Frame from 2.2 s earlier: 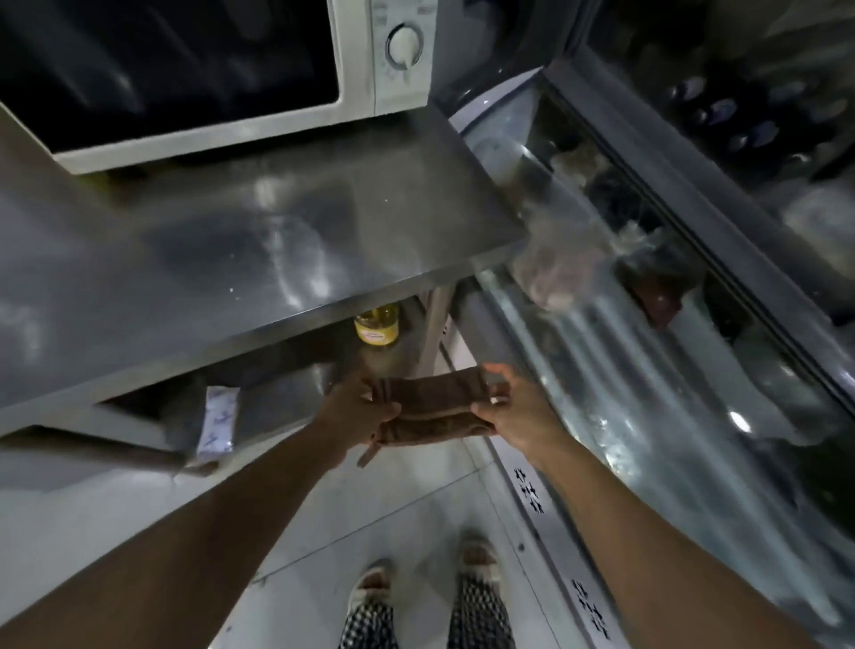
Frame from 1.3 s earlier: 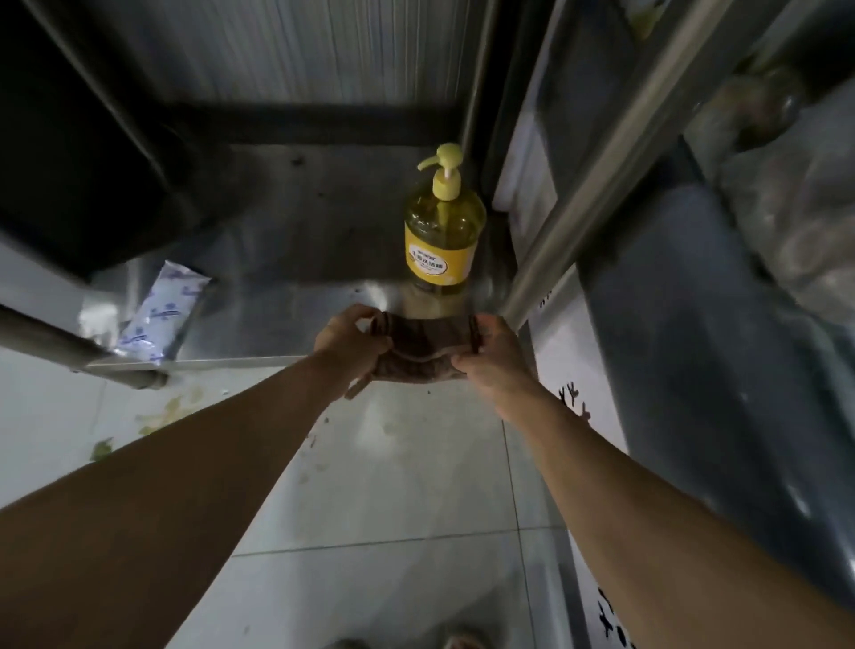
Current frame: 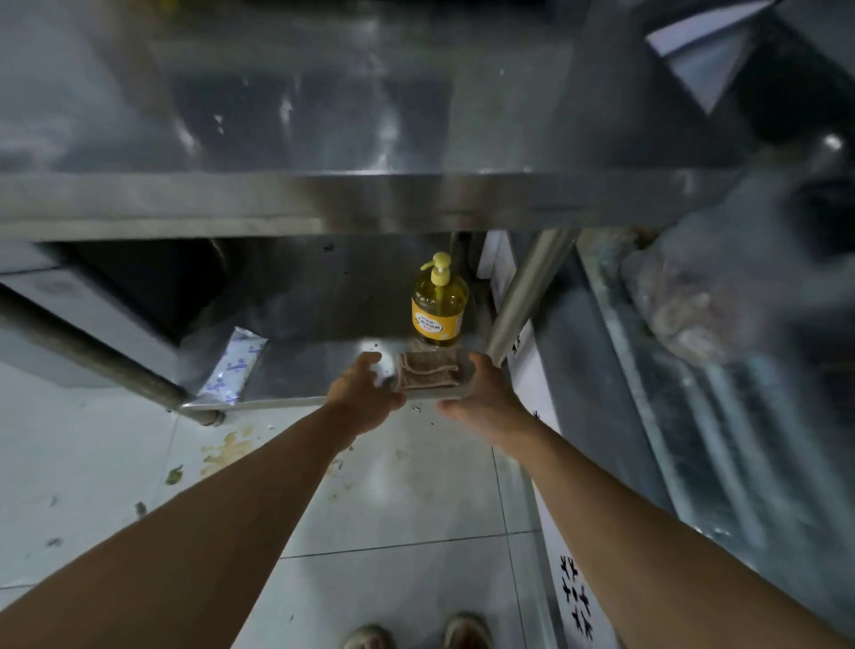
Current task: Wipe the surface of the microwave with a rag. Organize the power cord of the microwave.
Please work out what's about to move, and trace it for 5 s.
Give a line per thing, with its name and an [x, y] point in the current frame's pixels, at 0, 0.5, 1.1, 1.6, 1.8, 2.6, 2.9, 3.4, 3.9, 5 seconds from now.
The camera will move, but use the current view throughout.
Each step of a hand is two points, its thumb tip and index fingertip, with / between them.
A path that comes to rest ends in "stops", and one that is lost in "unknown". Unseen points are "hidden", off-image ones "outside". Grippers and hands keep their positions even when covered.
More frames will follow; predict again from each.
left hand: [401, 396]/[380, 355] [392, 363]/[366, 297] [463, 67]/outside unknown
right hand: [427, 404]/[455, 356] [449, 382]/[492, 291] [575, 79]/outside unknown

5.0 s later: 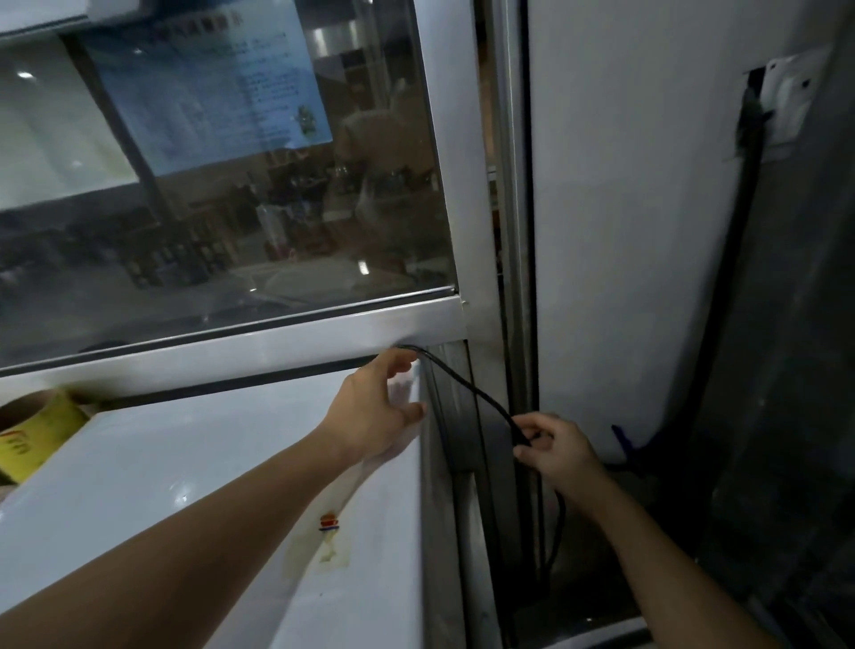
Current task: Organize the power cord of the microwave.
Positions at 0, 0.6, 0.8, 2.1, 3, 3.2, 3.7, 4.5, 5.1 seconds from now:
black microwave power cord: [478, 392] [501, 349] [491, 338] [496, 239] [637, 44] outside hidden outside outside
left hand: [425, 403]/[415, 352] [482, 348]/[479, 340] [479, 337]/[468, 338] [507, 242]/[506, 236] [546, 87]/[550, 75] [553, 34]/[550, 44] [576, 46]/[576, 23] [623, 266]/[619, 255] [483, 197]/[449, 165]
right hand: [511, 455]/[506, 424] [537, 365]/[516, 347] [532, 353]/[510, 335] [549, 266]/[533, 282] [759, 212]/[709, 219] [791, 230]/[747, 218] outside outside outside

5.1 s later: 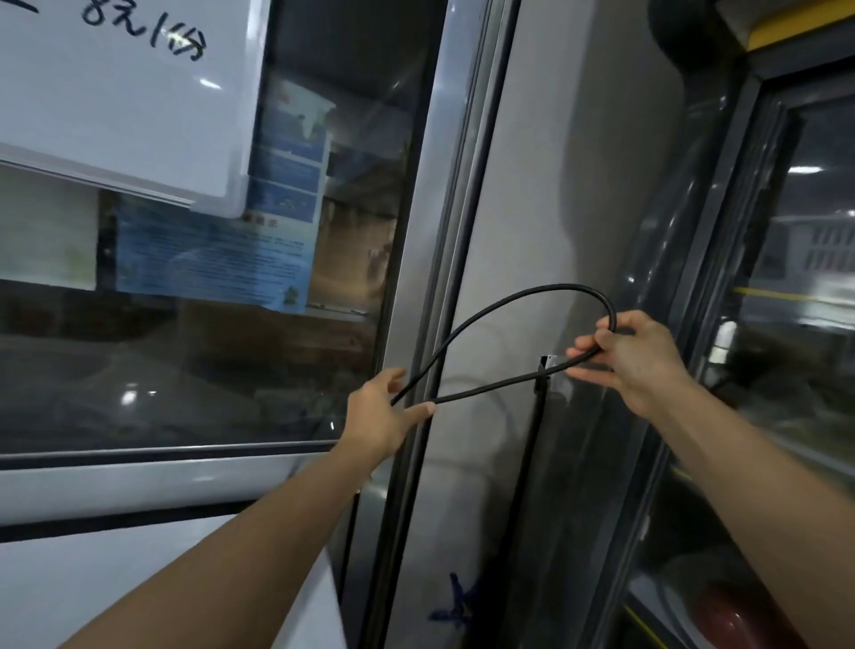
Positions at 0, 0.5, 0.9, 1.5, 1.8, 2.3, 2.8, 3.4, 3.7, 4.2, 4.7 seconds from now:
black microwave power cord: [534, 290] [532, 323] [494, 402] [450, 431] [418, 449] [383, 453] [384, 466] [379, 455] [371, 454] [361, 474] [345, 490]
left hand: [432, 401]/[404, 368] [411, 411]/[411, 400] [418, 437]/[420, 425] [381, 453]/[384, 445] [377, 455]/[379, 447] [372, 452]/[371, 446] [374, 459]/[374, 454] [327, 469]/[330, 458] [313, 464]/[328, 447] [310, 471]/[320, 454] [298, 483]/[308, 462]
right hand: [601, 332]/[599, 325] [595, 387]/[593, 376] [528, 401]/[539, 357] [491, 415]/[488, 433] [448, 460]/[448, 423] [381, 471]/[395, 442] [382, 473]/[387, 491] [389, 474]/[387, 484] [383, 476]/[381, 490] [355, 508]/[351, 521] [323, 555]/[319, 546]

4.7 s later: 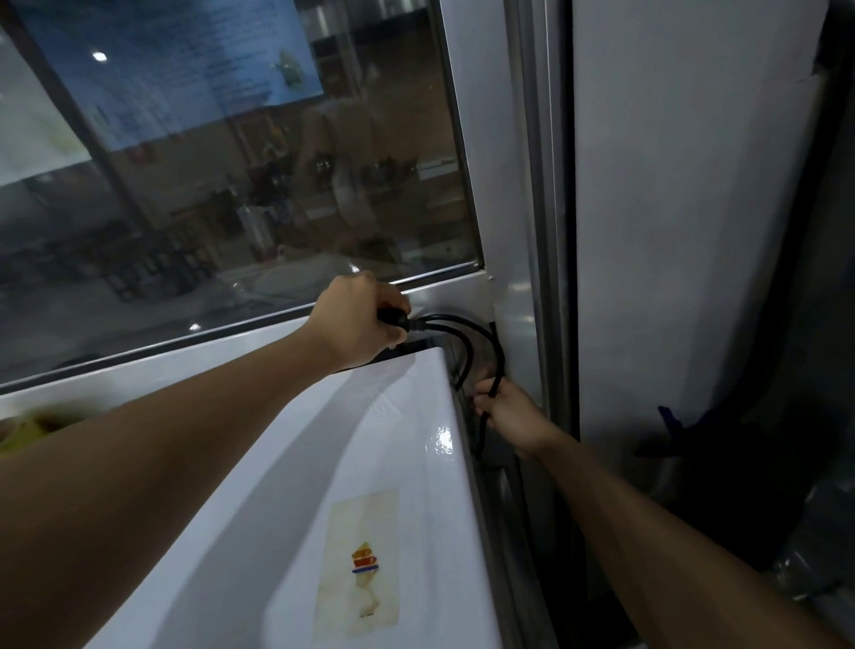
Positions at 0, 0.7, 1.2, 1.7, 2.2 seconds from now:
left hand: [400, 329]/[409, 304] [398, 330]/[407, 305] [388, 323]/[396, 303] [379, 340]/[391, 321] [367, 344]/[380, 334]
right hand: [475, 401]/[467, 392] [491, 429]/[501, 385] [496, 434]/[495, 393] [502, 444]/[502, 407] [497, 440]/[517, 405]

